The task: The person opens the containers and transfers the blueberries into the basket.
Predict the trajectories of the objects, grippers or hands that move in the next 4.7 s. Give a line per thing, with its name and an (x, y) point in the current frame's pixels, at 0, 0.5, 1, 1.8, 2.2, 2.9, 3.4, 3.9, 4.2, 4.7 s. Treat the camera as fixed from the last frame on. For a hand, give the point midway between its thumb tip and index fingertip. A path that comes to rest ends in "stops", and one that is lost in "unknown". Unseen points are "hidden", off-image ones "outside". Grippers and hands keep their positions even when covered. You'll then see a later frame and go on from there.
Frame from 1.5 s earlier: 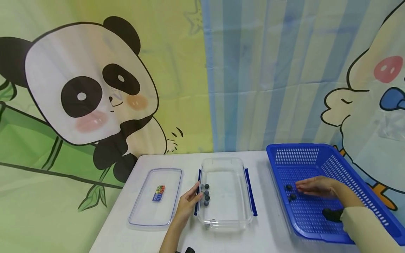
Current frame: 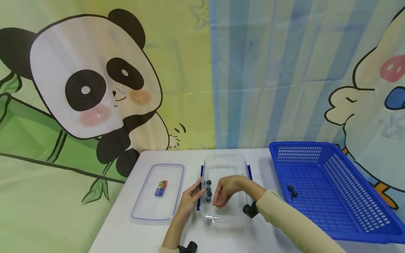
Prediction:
blueberry: hidden hidden hidden hidden (218, 200) (280, 164) (298, 187) (297, 189) stops
right hand: (216, 206) (215, 212) (214, 217) (214, 218) (216, 199) (281, 165) (301, 186) (298, 189) (299, 189) (302, 188)

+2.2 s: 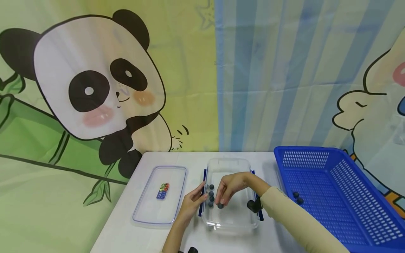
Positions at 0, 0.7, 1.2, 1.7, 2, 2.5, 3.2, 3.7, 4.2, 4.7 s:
blueberry: (220, 205) (286, 170) (304, 194) (302, 196) stops
right hand: (219, 204) (286, 171) (307, 193) (304, 196) (305, 196) (308, 195) (286, 174) (219, 198) (212, 216) (211, 221)

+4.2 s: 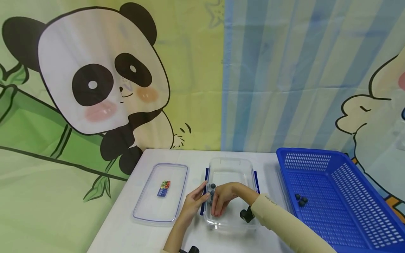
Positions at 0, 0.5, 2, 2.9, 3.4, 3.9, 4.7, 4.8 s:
blueberry: hidden hidden (215, 213) (287, 168) (304, 186) (303, 194) (298, 198) (298, 198)
right hand: (214, 215) (213, 221) (213, 212) (286, 169) (306, 187) (305, 193) (291, 175) (280, 171)

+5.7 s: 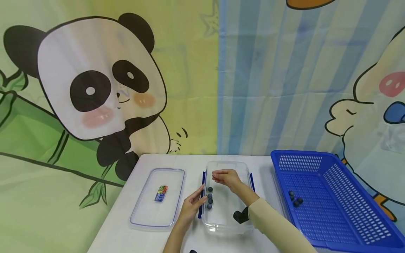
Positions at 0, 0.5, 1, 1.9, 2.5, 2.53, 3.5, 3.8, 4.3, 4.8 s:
blueberry: (210, 189) (210, 189) (210, 189) (215, 184) (258, 168) (263, 167) (300, 195) (300, 196) (297, 196) (297, 196)
right hand: (212, 174) (211, 186) (210, 189) (214, 182) (259, 167) (264, 167) (302, 195) (302, 194) (291, 174) (229, 177)

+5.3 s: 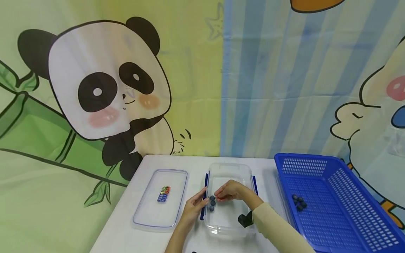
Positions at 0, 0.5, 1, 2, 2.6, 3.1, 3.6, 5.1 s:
blueberry: (212, 198) (212, 198) (212, 198) (252, 174) (307, 189) (304, 198) (294, 187) (294, 187)
right hand: (215, 197) (215, 198) (212, 198) (253, 174) (308, 190) (309, 199) (302, 187) (212, 202)

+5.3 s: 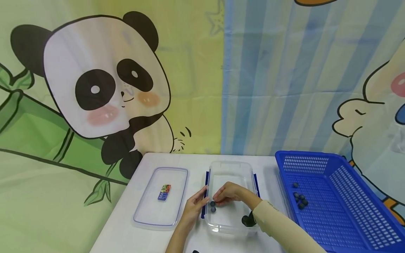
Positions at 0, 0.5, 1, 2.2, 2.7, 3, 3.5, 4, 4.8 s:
blueberry: (213, 204) (212, 204) (212, 203) (252, 174) (302, 178) (306, 188) (305, 191) (301, 192) hidden
right hand: (213, 201) (213, 202) (212, 202) (253, 174) (304, 179) (308, 189) (308, 193) (308, 190) (248, 171)

